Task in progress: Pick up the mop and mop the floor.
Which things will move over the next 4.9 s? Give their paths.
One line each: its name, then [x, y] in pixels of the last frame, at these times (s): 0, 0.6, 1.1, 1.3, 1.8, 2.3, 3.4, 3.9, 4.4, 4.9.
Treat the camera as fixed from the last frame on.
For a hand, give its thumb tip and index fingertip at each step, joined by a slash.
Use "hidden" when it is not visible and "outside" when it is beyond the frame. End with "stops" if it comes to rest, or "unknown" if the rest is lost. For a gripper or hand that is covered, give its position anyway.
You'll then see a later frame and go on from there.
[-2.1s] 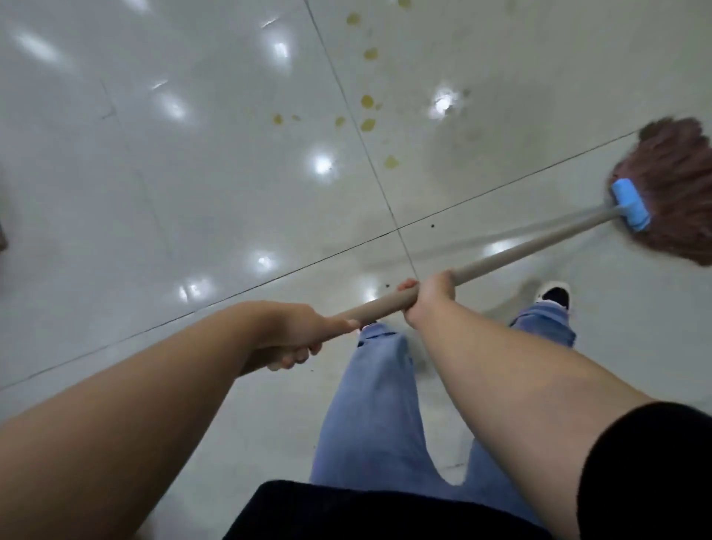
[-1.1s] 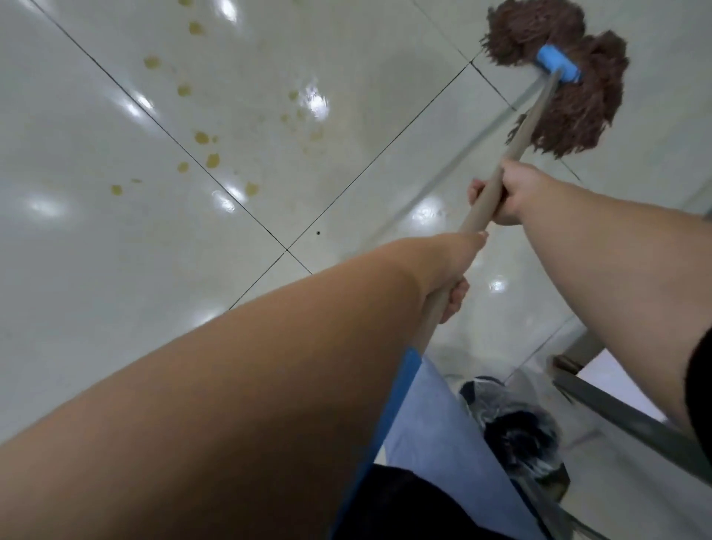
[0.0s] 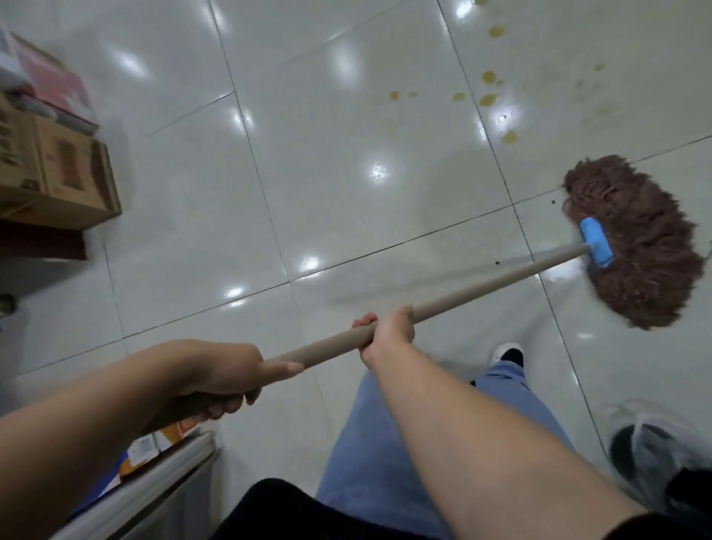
brown string mop with tan and blue handle: [501, 281] outside [411, 374] [233, 445] [223, 413] [406, 224] [142, 154] [173, 137] [437, 20] outside
left hand: [303, 368]/[249, 400] outside/[672, 390] [257, 472]/[206, 506] outside outside [293, 309]/[254, 349] outside [15, 186]/outside [299, 79]/[254, 112] outside
right hand: [401, 298]/[379, 311] [711, 289]/[700, 288] [356, 372]/[345, 372] unknown

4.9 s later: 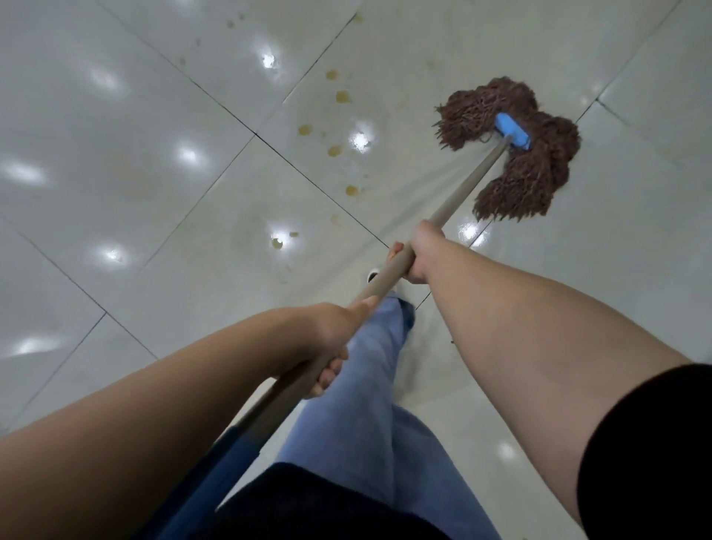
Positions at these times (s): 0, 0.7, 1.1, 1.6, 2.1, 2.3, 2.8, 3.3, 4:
brown string mop with tan and blue handle: [469, 184] outside outside [603, 67] [472, 194] [517, 126] outside outside outside
left hand: [378, 300]/[344, 357] [593, 59]/[573, 96] outside/[701, 57] [508, 188]/[478, 232] [371, 342]/[329, 401] [431, 244]/[401, 295] outside outside outside
right hand: [411, 236]/[407, 240] [556, 80]/[551, 81] [656, 30]/[637, 46] [517, 135]/[504, 153] [411, 248]/[396, 267] [454, 189]/[445, 198] outside outside outside

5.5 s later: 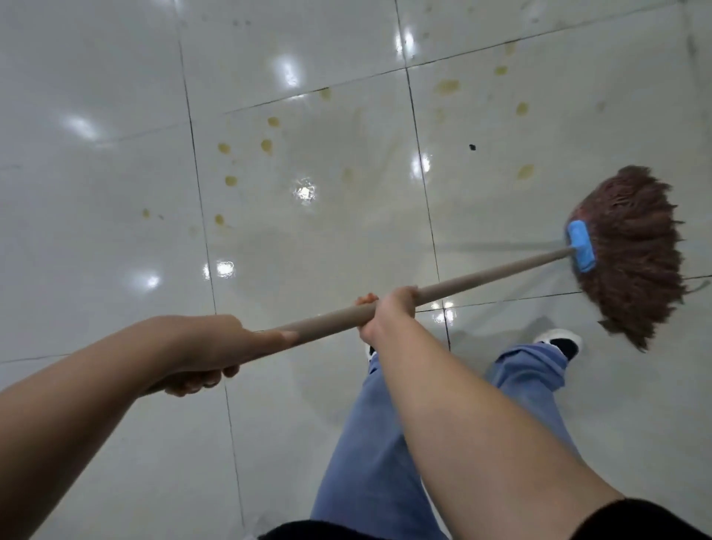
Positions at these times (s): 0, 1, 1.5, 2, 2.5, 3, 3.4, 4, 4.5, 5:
brown string mop with tan and blue handle: [493, 274] outside outside outside outside [680, 165] outside outside [260, 198] [339, 160]
left hand: [305, 337]/[230, 374] outside outside outside outside [504, 230]/[437, 262] [564, 193]/[502, 231] [590, 160]/[536, 196] [67, 263]/outside [164, 234]/[101, 276]
right hand: [406, 279]/[379, 293] outside outside outside outside [524, 222]/[517, 225] [572, 194]/[555, 198] [620, 161]/[611, 166] [222, 238]/[202, 242] [284, 212]/[280, 218]

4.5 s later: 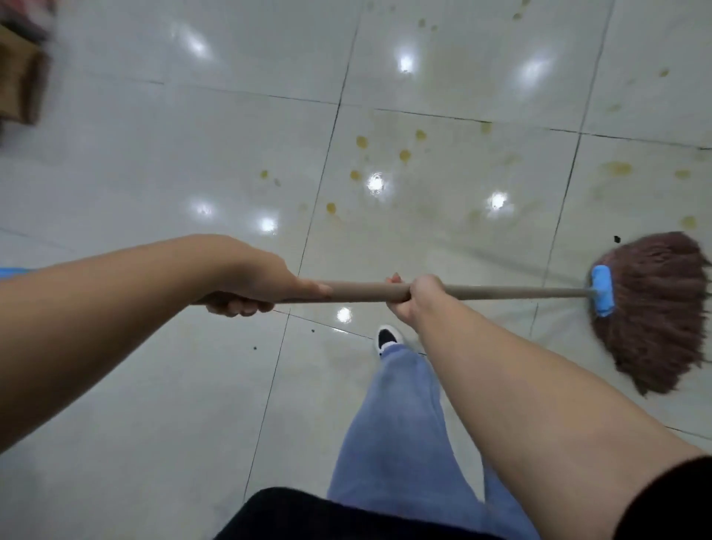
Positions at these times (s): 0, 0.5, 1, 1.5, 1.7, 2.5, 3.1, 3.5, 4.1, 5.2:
brown string mop with tan and blue handle: [518, 293] [601, 279] outside [667, 240] [485, 213] [435, 158] [447, 151] [198, 122] [213, 83] [113, 33]
left hand: [331, 294]/[260, 306] [421, 296]/[352, 315] outside/[669, 353] [522, 244]/[470, 255] [343, 215]/[291, 226] [283, 155]/[227, 164] [333, 154]/[287, 163] [61, 116]/[14, 122] [63, 58]/[5, 62] outside
right hand: [413, 281]/[399, 283] [477, 278]/[464, 278] outside/[707, 300] [570, 247]/[560, 247] [423, 225]/[420, 226] [373, 177]/[368, 183] [418, 179]/[404, 179] [188, 149]/[185, 154] [201, 93]/[200, 107] [112, 60]/[112, 68]

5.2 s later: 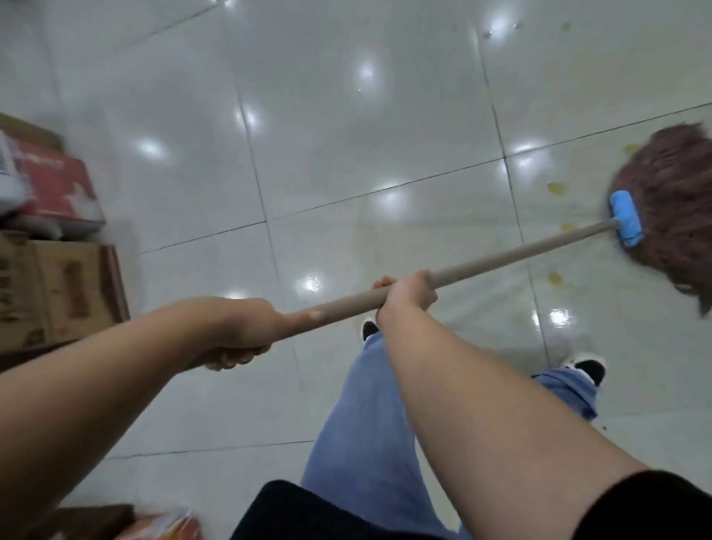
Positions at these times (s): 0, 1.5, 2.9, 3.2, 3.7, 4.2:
brown string mop with tan and blue handle: [523, 252] [539, 299] [350, 342] [161, 372] [196, 330] [232, 287]
left hand: [331, 315]/[258, 342] [377, 343]/[323, 369] [261, 406]/[222, 442] [34, 418]/outside unknown
right hand: [418, 267]/[406, 274] [458, 289]/[454, 289] [359, 338]/[341, 347] [180, 352]/[176, 354] unknown

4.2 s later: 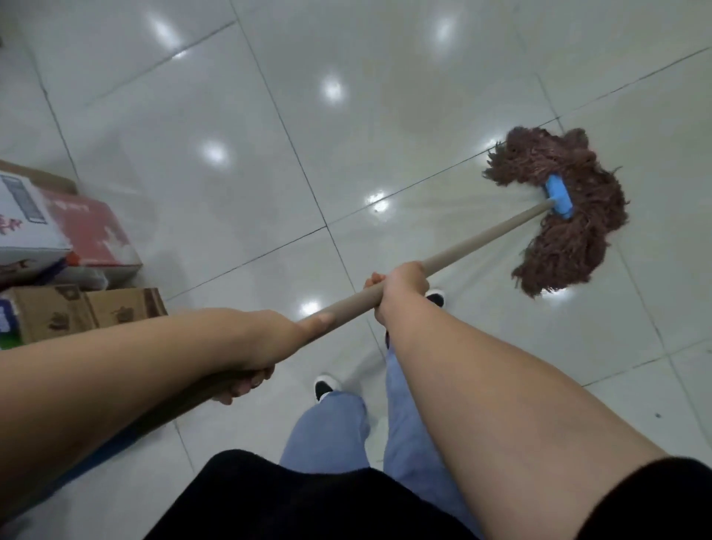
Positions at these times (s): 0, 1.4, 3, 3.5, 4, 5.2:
brown string mop with tan and blue handle: [487, 236] outside outside outside outside outside
left hand: [332, 318]/[265, 375] outside outside outside outside outside
right hand: [411, 259]/[393, 266] outside outside outside outside outside

